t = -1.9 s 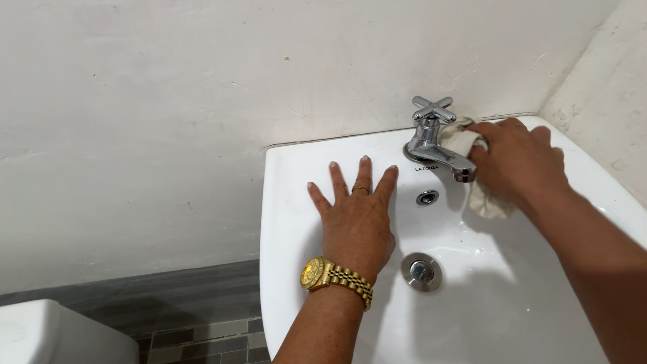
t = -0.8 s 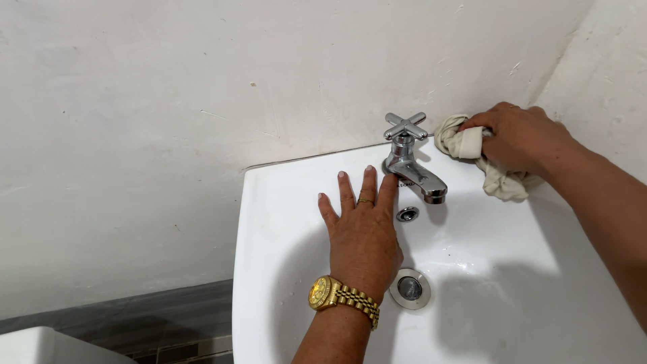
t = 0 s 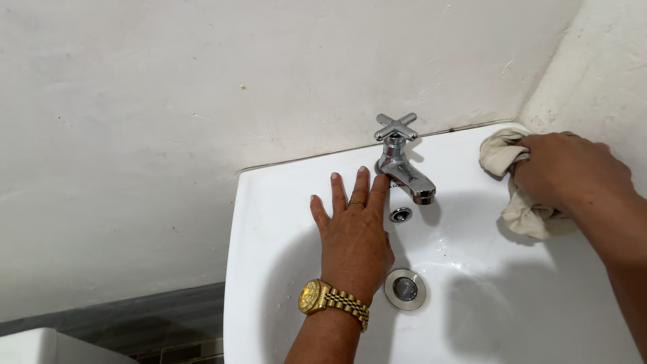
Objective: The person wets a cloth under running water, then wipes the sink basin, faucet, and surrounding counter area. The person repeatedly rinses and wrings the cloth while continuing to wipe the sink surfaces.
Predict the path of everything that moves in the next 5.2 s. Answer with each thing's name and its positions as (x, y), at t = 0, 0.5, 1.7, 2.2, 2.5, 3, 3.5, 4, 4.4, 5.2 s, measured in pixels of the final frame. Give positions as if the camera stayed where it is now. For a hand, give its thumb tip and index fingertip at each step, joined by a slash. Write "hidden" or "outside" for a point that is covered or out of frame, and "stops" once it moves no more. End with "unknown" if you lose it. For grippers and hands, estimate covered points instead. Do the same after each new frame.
off-white cloth: (514, 180) (507, 171) (434, 174) (438, 173) (498, 156) (503, 157) (567, 227) (563, 236) (619, 295) outside
left hand: (368, 236)/(379, 172) (374, 238)/(377, 174) (384, 238)/(374, 169) (359, 234)/(365, 170) (348, 237)/(357, 173) (348, 238)/(359, 172) (308, 242)/(332, 183) (269, 276)/(292, 210) (262, 314)/(268, 243) (278, 332)/(269, 265)
right hand: (533, 172)/(529, 167) (528, 173)/(526, 160) (430, 161)/(416, 143) (447, 163)/(438, 144) (516, 146)/(509, 128) (515, 156)/(514, 137) (568, 196)/(564, 181) (582, 228)/(578, 199) (618, 293)/(622, 270) outside

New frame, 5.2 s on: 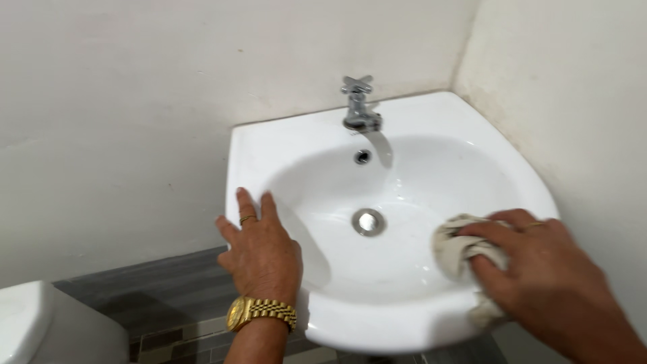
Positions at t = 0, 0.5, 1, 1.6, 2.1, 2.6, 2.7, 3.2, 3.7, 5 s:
off-white cloth: (465, 263) (455, 286) (509, 255) (502, 270) (422, 315) (372, 315) (370, 312) (340, 306) (438, 296) (290, 194)
left hand: (273, 241)/(262, 193) (332, 256)/(327, 301) (333, 258)/(326, 304) (328, 256)/(321, 255) (314, 252)/(312, 242) (335, 248)/(325, 223) (325, 247)/(327, 228) (280, 235)/(302, 213) (267, 237)/(277, 223) (299, 212)/(268, 193)
right hand: (492, 272)/(494, 261) (462, 278)/(459, 243) (521, 243)/(530, 220) (516, 259)/(519, 238) (433, 304)/(432, 266) (376, 306)/(370, 265) (367, 291)/(365, 264) (330, 315)/(319, 290) (410, 285)/(407, 260) (284, 204)/(290, 183)

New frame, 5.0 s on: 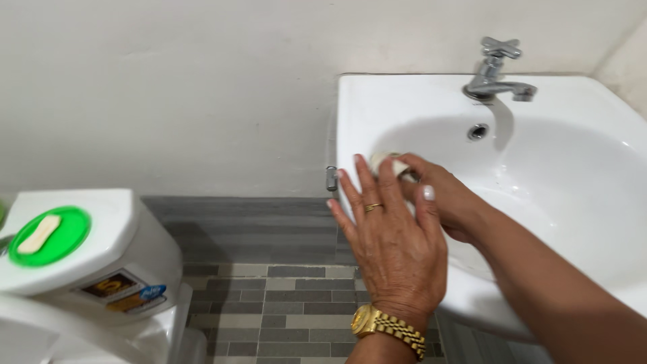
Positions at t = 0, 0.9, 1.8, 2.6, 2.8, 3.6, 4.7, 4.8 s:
off-white cloth: (392, 167) (374, 171) (369, 124) (377, 119) (376, 118) (375, 160) (476, 270) (440, 256)
left hand: (425, 187)/(385, 160) (414, 183)/(354, 160) (369, 159)/(327, 132) (369, 154)/(334, 127) (368, 155)/(335, 124) (344, 125)/(312, 112) (352, 191)/(341, 137) (353, 191)/(342, 138)
right hand: (389, 176)/(390, 155) (390, 184)/(372, 164) (375, 120)/(365, 108) (374, 106)/(366, 96) (370, 107)/(359, 95) (379, 173)/(369, 149) (462, 264)/(436, 245) (416, 248)/(405, 216)

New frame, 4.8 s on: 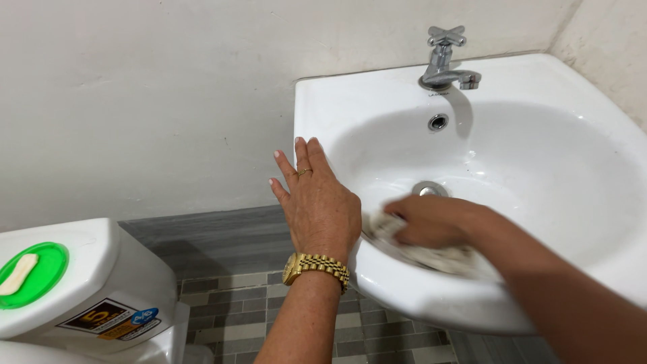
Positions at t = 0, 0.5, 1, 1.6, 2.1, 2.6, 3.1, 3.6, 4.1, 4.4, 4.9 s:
off-white cloth: (420, 248) (448, 258) (412, 246) (400, 248) (485, 251) (475, 247) (418, 249) (498, 195) (420, 191) (430, 180) (404, 180)
left hand: (324, 194)/(308, 143) (321, 189)/(309, 141) (328, 188)/(312, 144) (327, 190)/(318, 137) (326, 182)/(315, 142) (325, 188)/(319, 150) (332, 190)/(327, 146) (331, 186)/(324, 138) (335, 184)/(335, 126) (338, 184)/(349, 131) (352, 166)/(352, 137)
right hand: (395, 243)/(384, 211) (429, 257)/(405, 239) (382, 241)/(371, 224) (379, 237)/(370, 225) (490, 257)/(469, 238) (486, 257)/(463, 232) (403, 245)/(402, 236) (497, 188)/(494, 179) (423, 174)/(420, 169) (432, 167)/(423, 162) (414, 160)/(404, 163)

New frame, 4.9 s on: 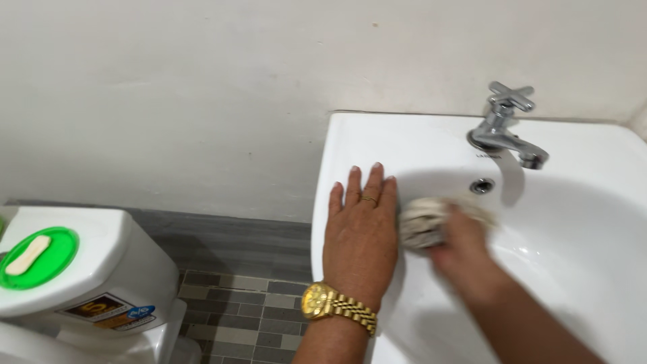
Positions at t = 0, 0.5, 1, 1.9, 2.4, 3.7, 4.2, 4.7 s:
off-white cloth: (435, 222) (469, 219) (476, 217) (430, 325) (426, 329) (526, 362) (502, 261) (507, 252)
left hand: (382, 210)/(388, 177) (370, 225)/(387, 174) (389, 221)/(408, 173) (400, 218)/(411, 178) (399, 226)/(416, 182) (419, 222)/(428, 193) (511, 155)/(496, 101) (515, 116)/(503, 90)
right hand: (450, 204)/(438, 203) (495, 201)/(498, 200) (491, 196)/(510, 194) (430, 332)/(426, 320) (404, 303)/(409, 287) (503, 347)/(473, 327) (502, 222)/(483, 225) (503, 209)/(487, 209)

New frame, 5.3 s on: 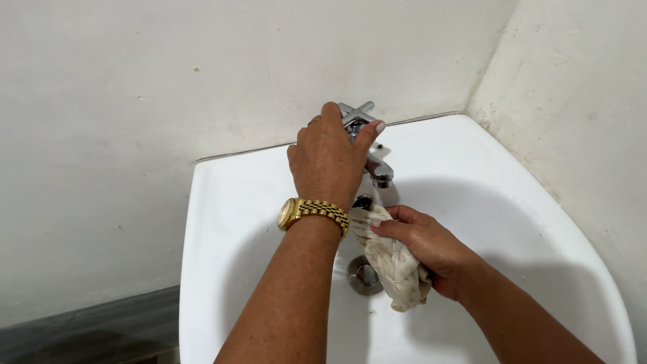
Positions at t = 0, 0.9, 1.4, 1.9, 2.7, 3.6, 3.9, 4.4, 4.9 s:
off-white cloth: (394, 259) (384, 265) (384, 268) (377, 249) (376, 252) (379, 246) (380, 251) (376, 252) (384, 243)
left hand: (384, 126)/(347, 138) (364, 121)/(347, 164) (380, 214)/(341, 236) (365, 221)/(382, 224) (344, 221)/(374, 227) (375, 227)/(374, 218) (358, 209)/(360, 206) (354, 227)/(372, 231) (389, 215)/(384, 216)
right hand: (372, 221)/(372, 223) (368, 230)/(367, 224) (387, 232)/(370, 220) (406, 214)/(396, 239) (341, 217)/(367, 223) (404, 206)/(397, 226) (372, 200)/(360, 211) (354, 214)/(368, 235) (402, 209)/(384, 235)

